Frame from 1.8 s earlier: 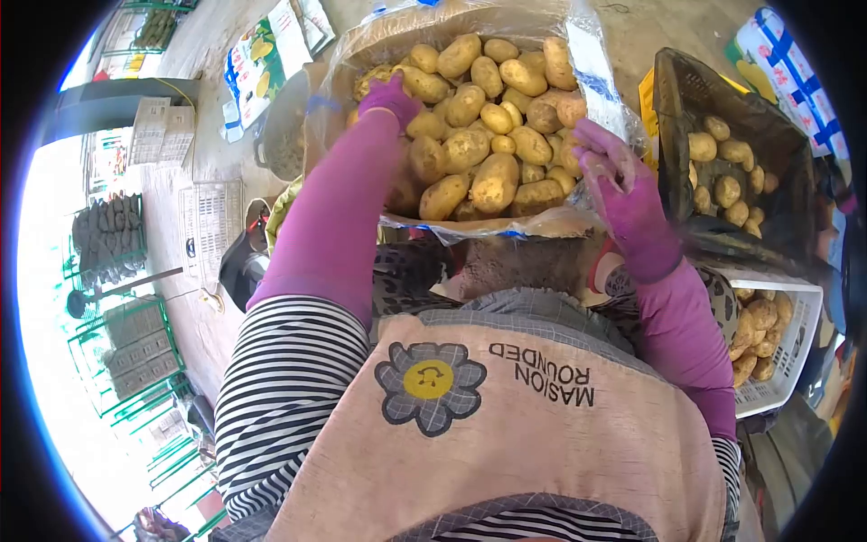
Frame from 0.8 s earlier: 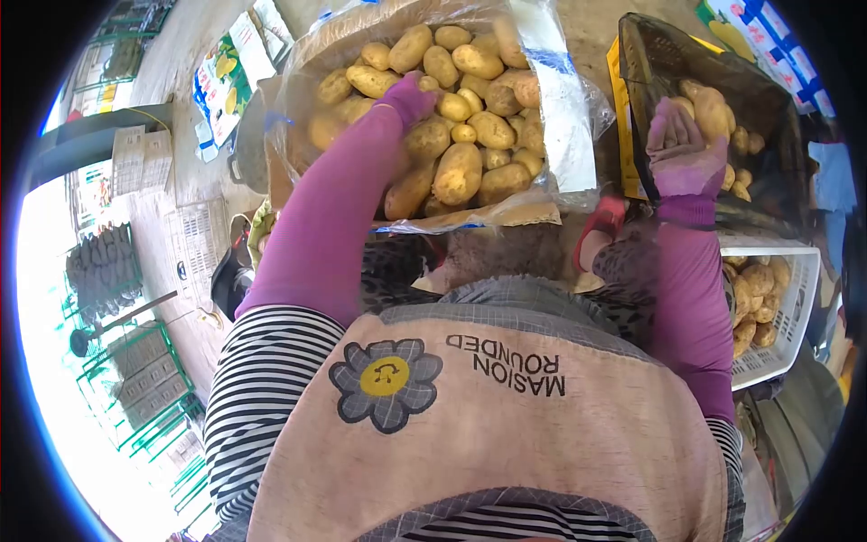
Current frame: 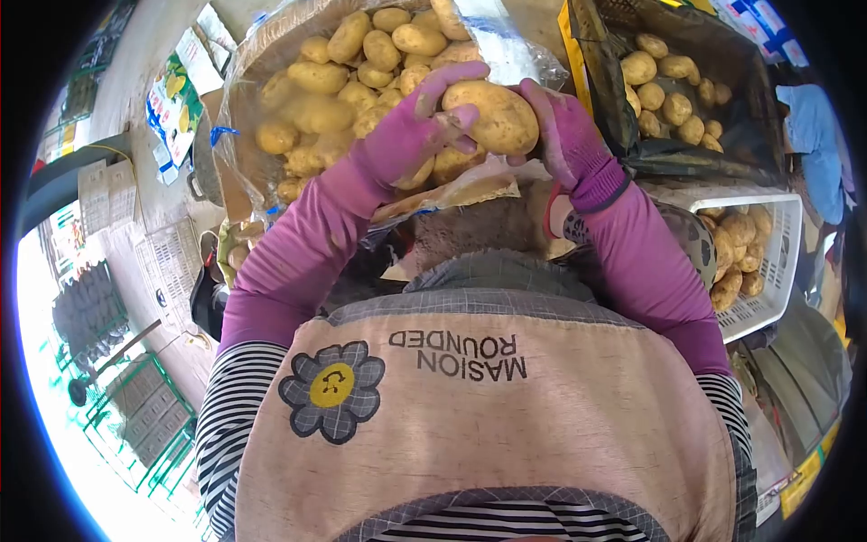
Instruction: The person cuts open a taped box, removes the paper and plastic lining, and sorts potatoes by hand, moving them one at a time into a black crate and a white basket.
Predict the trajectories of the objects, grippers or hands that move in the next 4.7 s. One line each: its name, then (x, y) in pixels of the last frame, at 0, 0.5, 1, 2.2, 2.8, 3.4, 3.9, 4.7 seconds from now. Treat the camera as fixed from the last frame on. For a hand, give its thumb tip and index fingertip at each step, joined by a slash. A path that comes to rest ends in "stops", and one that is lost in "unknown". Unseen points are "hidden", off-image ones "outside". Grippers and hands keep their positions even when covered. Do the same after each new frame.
oblong potato: (349, 37) (349, 37) (354, 28) (598, 68) hidden hidden hidden hidden
oblong yellow potato: (419, 39) (419, 39) (419, 39) (420, 27) (428, 35) (492, 100) (544, 84) hidden
left hand: (473, 98)/(483, 74) (461, 70)/(480, 105) (358, 46)/(351, 12) (439, 34)/(439, 31) (400, 13)/(415, 9) (430, 85)/(472, 77) (455, 84)/(457, 87) (402, 59)/(443, 47)
right hand: (500, 115)/(504, 84) (542, 84)/(516, 78) (656, 60)/(608, 48) (637, 74)/(583, 60) (631, 55)/(589, 41) (533, 108)/(523, 100) (601, 83)/(570, 69) (538, 93)/(526, 65)

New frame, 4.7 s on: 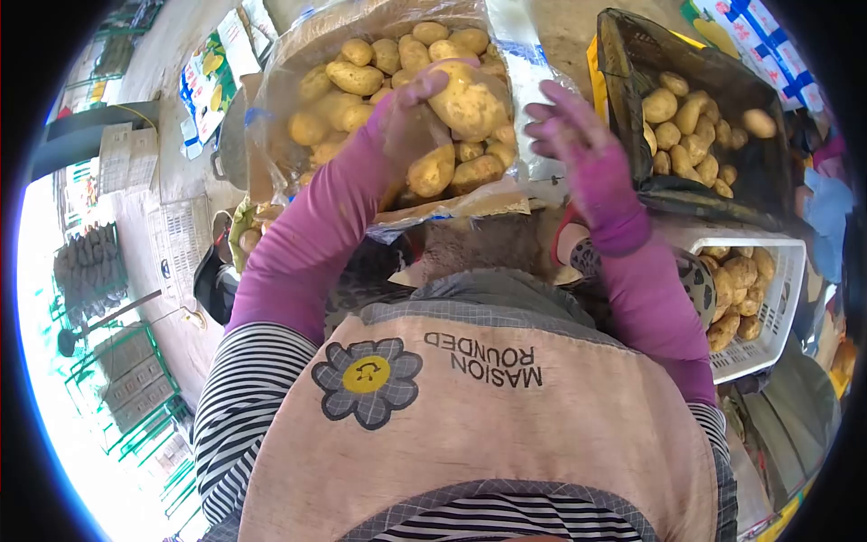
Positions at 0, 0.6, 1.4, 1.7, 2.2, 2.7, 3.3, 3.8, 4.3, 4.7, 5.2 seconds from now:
dirt-spotted yellow potato: (467, 103) (499, 142) (668, 97) hidden hidden hidden hidden hidden hidden hidden hidden
smooth oval potato: (451, 53) (451, 53) (451, 53) (467, 57) (500, 138) (574, 156) hidden hidden hidden hidden hidden
large blemished potato: (431, 169) (431, 169) (431, 169) (431, 169) (431, 169) (438, 164) (484, 131) (578, 142) hidden hidden hidden
round brownish potato: hidden hidden hidden hidden hidden hidden hidden hidden hidden (380, 135) (491, 156)
left hand: (439, 72)/(477, 66) (471, 160)/(496, 90) (444, 57)/(455, 34) (448, 67)/(463, 36) (479, 95)/(491, 96) (443, 182)/(462, 143) (439, 93)/(480, 113) (471, 92)/(474, 73) (365, 140)/(361, 136) (389, 136)/(390, 114) (487, 143)/(491, 134)
right hand: (556, 116)/(550, 91) (567, 125)/(564, 98) (680, 114)/(644, 98) (658, 87)/(620, 76) (531, 133)/(516, 105) (606, 109)/(564, 99) (592, 125)/(565, 96) (681, 195)/(654, 134) (784, 308)/(782, 292) (567, 146)/(548, 98) (472, 177)/(489, 132)

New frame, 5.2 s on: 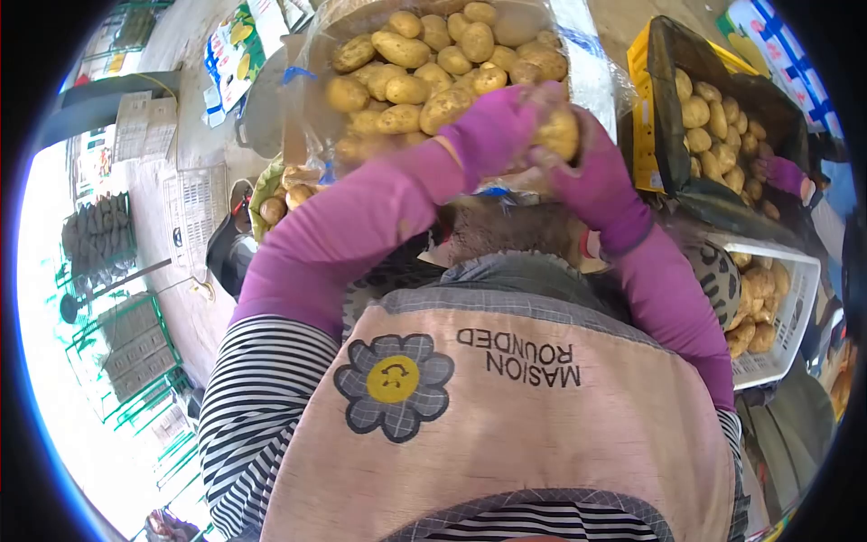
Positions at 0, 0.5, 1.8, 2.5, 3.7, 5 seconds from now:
round brownish potato: (555, 133) (638, 94) (714, 106) hidden hidden hidden
oval tan potato: hidden (479, 33) (670, 82) hidden hidden hidden
small yellow potato: hidden hidden (483, 13) (493, 6) (222, 132) hidden
small oval potato: hidden hidden (439, 32) hidden (247, 168) hidden
left hand: (556, 119)/(553, 112) (497, 47)/(469, 27) (449, 40)/(449, 24) (504, 10)/(486, 8) (198, 156)/(242, 125) (364, 385)/(370, 381)
right hand: (538, 150)/(552, 110) (654, 95)/(621, 86) (740, 120)/(696, 82) (717, 102)/(676, 77) (681, 82)/(643, 63) (453, 15)/(439, 17)

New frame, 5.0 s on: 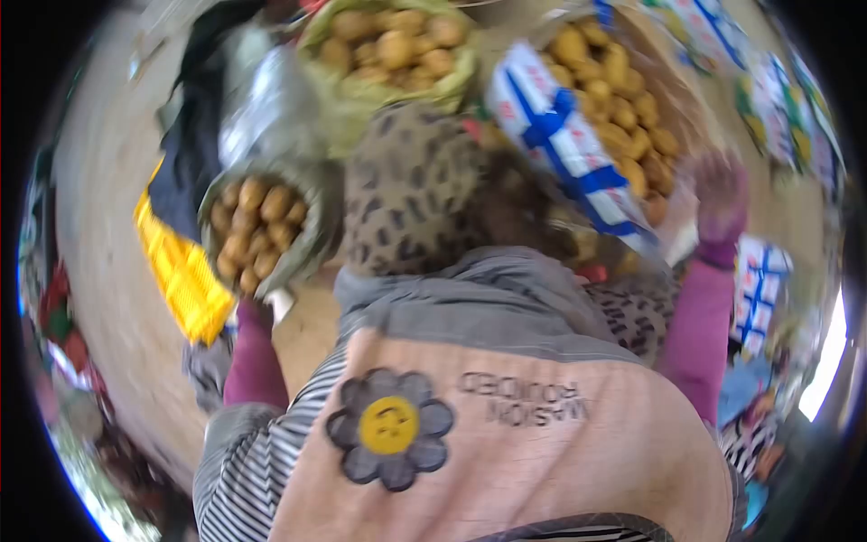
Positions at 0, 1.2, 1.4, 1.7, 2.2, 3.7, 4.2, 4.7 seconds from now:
medium yellow potato: hidden (672, 128) (655, 108) (626, 145) (633, 127) (710, 156) (730, 280) hidden
broad speckled potato: hidden (582, 45) (582, 45) (582, 45) (582, 45) (689, 111) (725, 269) hidden
oblong dirt-spotted potato: hidden hidden hidden hidden hidden (519, 152) (519, 152) (508, 131)
left hand: (247, 288)/(254, 286) (672, 105)/(668, 111) (660, 93)/(664, 103) (624, 161)/(648, 138) (633, 65)/(637, 98) (686, 78)/(686, 106) (707, 234)/(719, 230) (613, 153)/(624, 130)
right hand: (744, 176)/(727, 153) (678, 136)/(668, 130) (629, 177)/(637, 172) (625, 170)/(633, 164) (641, 113)/(634, 91) (721, 161)/(701, 138) (738, 297)/(734, 261) (732, 301)/(722, 279)

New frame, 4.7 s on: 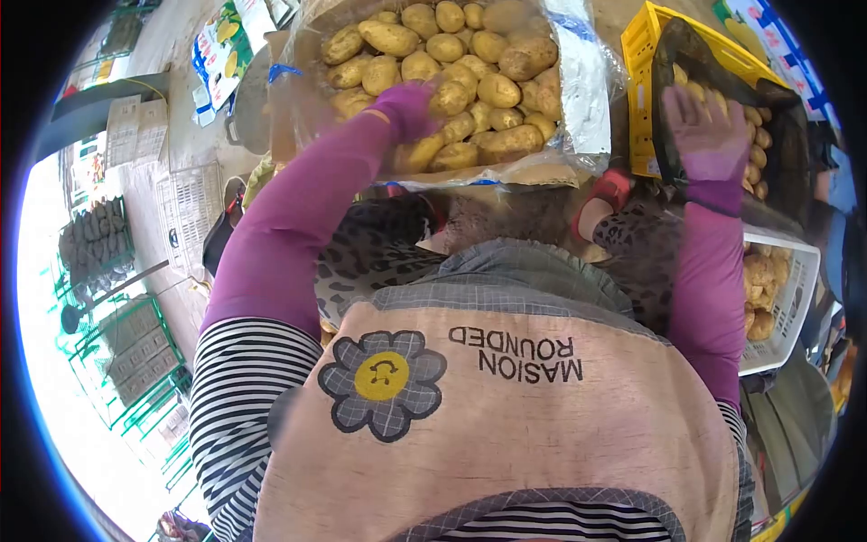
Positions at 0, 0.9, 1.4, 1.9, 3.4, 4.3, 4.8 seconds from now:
yellow crate with black liner: (718, 119) (718, 119) (718, 119) (741, 108) (723, 76) (725, 82) (718, 89)
oblong dirt-spotted potato: (420, 149) (560, 131) (707, 72) hidden hidden hidden hidden
round golden potato: hidden hidden hidden hidden (694, 74) (693, 46) (693, 46)
left hand: (436, 117)/(433, 79) (575, 110)/(586, 77) outside outside outside (639, 2)/(637, 4) (638, 4)/(639, 5)
right hand: (730, 103)/(696, 83) (613, 95)/(561, 98) (726, 55)/(700, 54) (675, 22)/(673, 27) (714, 70)/(712, 73) (732, 66)/(734, 71) (772, 74)/(759, 78)

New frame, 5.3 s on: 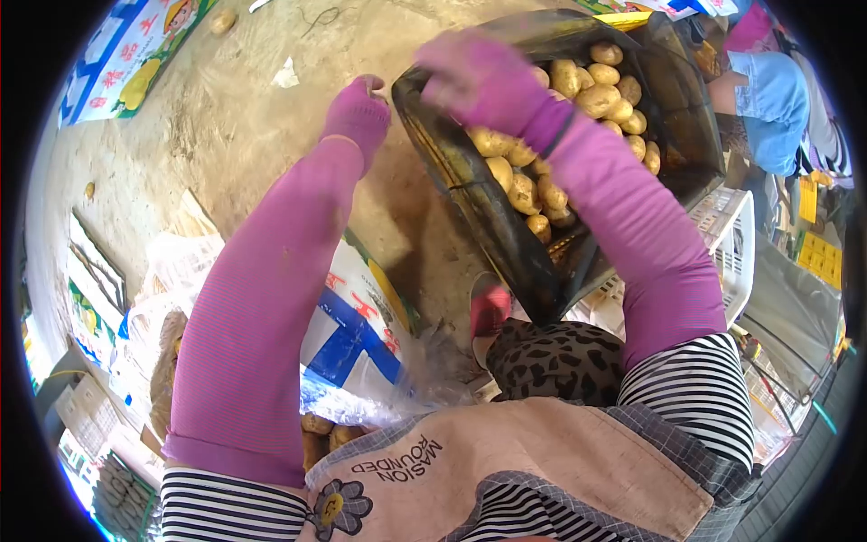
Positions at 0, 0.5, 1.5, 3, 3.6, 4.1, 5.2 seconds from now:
yellow crate with black liner: (562, 152) (545, 155) (570, 371) stops
plastic-lined cardboard box: (325, 373) (271, 446) (282, 425) stops
large oblong potato: hidden (258, 500) (293, 514) (342, 507) (351, 525) (625, 360) hidden
pale yellow potato: hidden hidden hidden (219, 409) (312, 498) (666, 358) hidden
oval golden potato: hidden hidden hidden hidden hidden (273, 437) (368, 473)
yellow potato: hidden hidden hidden (292, 439) (292, 439) (292, 439) (276, 390)
left hand: (374, 98)/(376, 89) (92, 404)/(82, 376) (288, 514)/(273, 472) (250, 417)/(223, 394) (323, 529)/(279, 459) (287, 450)/(270, 416) (287, 395)/(270, 363)
right hand: (434, 76)/(431, 64) (430, 211)/(438, 199) (328, 523)/(280, 532) (363, 523)/(342, 475) (376, 537)/(328, 499) (650, 359)/(585, 293) (400, 504)/(347, 445)

